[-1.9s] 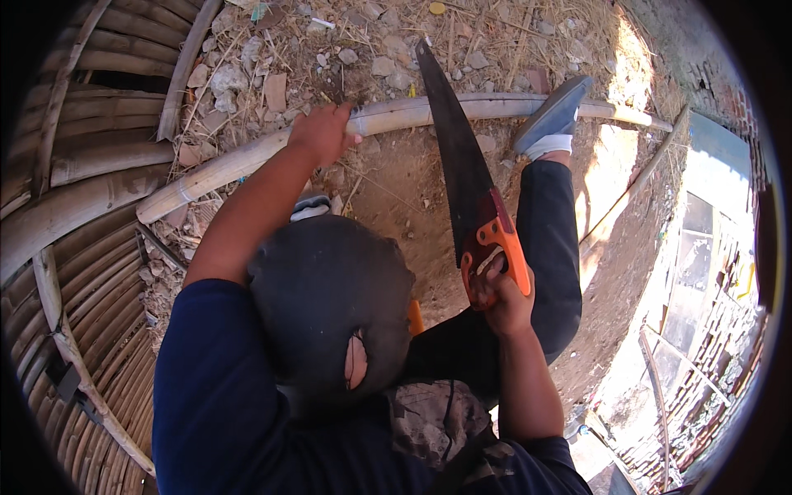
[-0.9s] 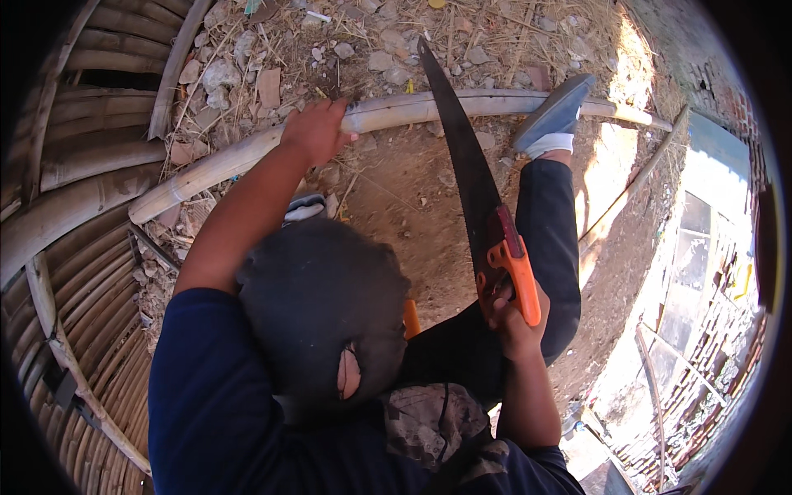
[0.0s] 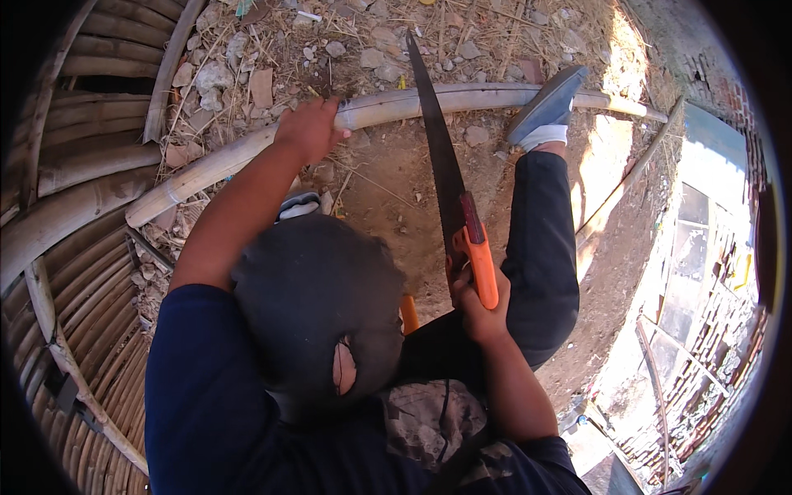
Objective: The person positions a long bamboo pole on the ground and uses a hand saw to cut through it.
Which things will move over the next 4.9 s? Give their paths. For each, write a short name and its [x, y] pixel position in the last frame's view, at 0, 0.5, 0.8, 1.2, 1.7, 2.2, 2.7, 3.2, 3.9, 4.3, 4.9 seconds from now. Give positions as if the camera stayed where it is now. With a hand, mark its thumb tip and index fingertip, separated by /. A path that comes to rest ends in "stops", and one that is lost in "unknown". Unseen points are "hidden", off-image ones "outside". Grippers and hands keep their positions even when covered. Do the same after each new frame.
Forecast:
hand saw with orange handle: [450, 186] [462, 209] [466, 186] [463, 181] [467, 201] [466, 194] [460, 167] [462, 158] [475, 184] [481, 197] [505, 197]
right hand: [461, 286]/[461, 279] [479, 316]/[478, 311] [489, 286]/[489, 282] [491, 279]/[486, 276] [486, 296]/[487, 295] [486, 286]/[484, 278] [488, 253]/[488, 249] [491, 249]/[489, 245] [509, 277]/[508, 271] [522, 300]/[522, 296] [514, 328]/[524, 312]

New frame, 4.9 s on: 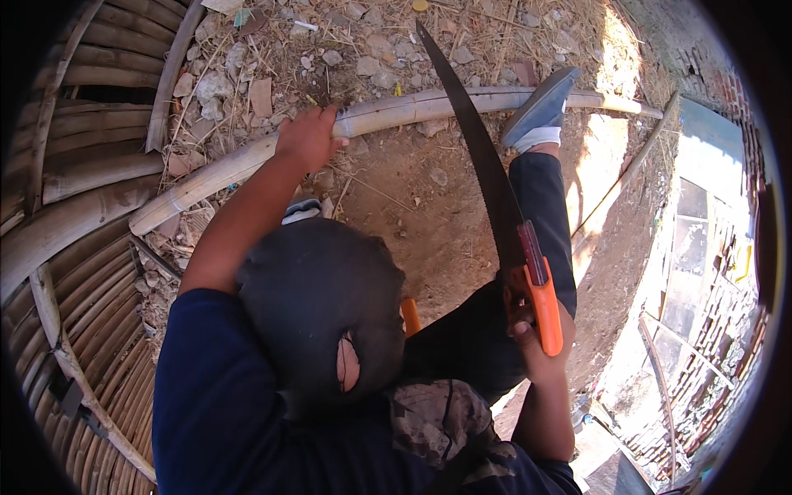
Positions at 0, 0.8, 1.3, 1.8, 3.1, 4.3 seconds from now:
hand saw with orange handle: [500, 198] [468, 213] [442, 203] [455, 188] [454, 215] [443, 172]
left hand: [343, 142]/[332, 108] [343, 140]/[332, 106] [342, 142]/[331, 108] [342, 141]/[331, 109] [342, 139]/[331, 107] [309, 144]/[323, 111]
right hand: [513, 326]/[523, 310] [495, 313]/[497, 309] [462, 307]/[460, 292] [484, 286]/[482, 282] [462, 325]/[462, 319] [464, 279]/[461, 273]

